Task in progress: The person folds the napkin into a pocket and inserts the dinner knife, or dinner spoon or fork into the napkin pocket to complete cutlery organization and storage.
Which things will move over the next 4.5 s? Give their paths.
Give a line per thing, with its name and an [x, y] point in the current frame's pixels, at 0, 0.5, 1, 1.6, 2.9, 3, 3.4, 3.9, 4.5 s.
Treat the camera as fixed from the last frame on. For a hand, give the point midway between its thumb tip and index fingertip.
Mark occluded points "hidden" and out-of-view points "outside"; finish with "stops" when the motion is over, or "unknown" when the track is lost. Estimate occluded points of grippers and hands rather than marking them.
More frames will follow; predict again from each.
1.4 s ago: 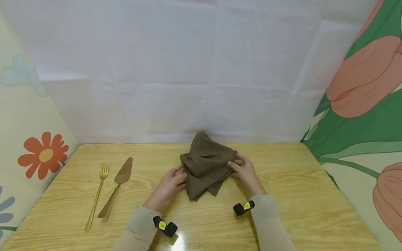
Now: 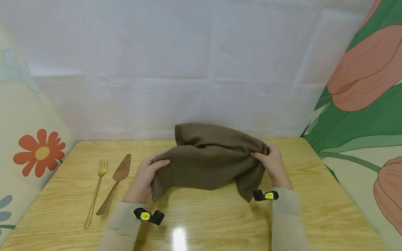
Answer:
brown cloth napkin: [210, 162] [204, 173] [197, 181] [194, 193] [200, 182] [203, 177] [204, 187] [204, 194] [203, 194]
left hand: [161, 155] [152, 170] [157, 170] [161, 170] [141, 157] [142, 154] [152, 154] [160, 162] [164, 173]
right hand: [239, 150] [234, 150] [212, 164] [202, 166] [237, 141] [244, 137] [235, 160] [228, 155] [228, 155]

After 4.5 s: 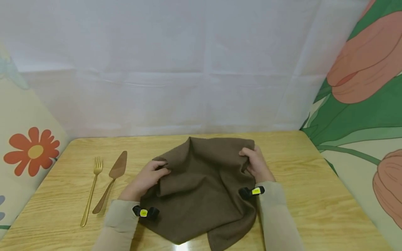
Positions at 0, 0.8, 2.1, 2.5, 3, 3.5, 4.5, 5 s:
left hand: [160, 170] [144, 159] [142, 158] [148, 161] [164, 179] [161, 179] [153, 194] [149, 189]
right hand: [226, 150] [240, 145] [249, 144] [231, 158] [220, 163] [221, 156] [243, 181] [241, 178]

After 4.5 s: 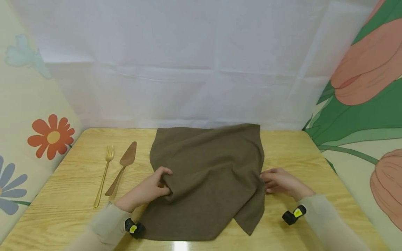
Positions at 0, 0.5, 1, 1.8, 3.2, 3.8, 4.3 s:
brown cloth napkin: [204, 181] [203, 184] [207, 185] [204, 191] [210, 190] stops
left hand: [160, 181] [157, 177] [140, 181] [135, 190] [160, 174] [153, 152] [156, 140]
right hand: [246, 175] [244, 171] [255, 170] [256, 205] [230, 153] [241, 142] [239, 140]

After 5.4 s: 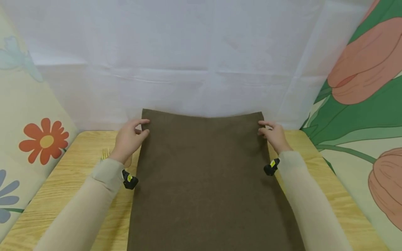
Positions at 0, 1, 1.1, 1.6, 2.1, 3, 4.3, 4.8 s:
left hand: [137, 125] [149, 180] [147, 182] [145, 183] [145, 151] [147, 141] [139, 123] [143, 123]
right hand: [245, 125] [238, 173] [239, 174] [239, 172] [249, 144] [245, 139] [251, 123] [250, 119]

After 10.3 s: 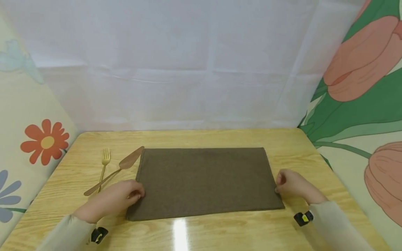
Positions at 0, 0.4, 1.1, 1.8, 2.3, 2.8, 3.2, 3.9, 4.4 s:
left hand: [131, 196] [163, 166] [179, 166] [160, 166] [155, 165] [162, 166] [188, 176] [240, 203] [246, 200]
right hand: [263, 186] [232, 168] [203, 165] [228, 163] [235, 161] [238, 156] [247, 147] stops

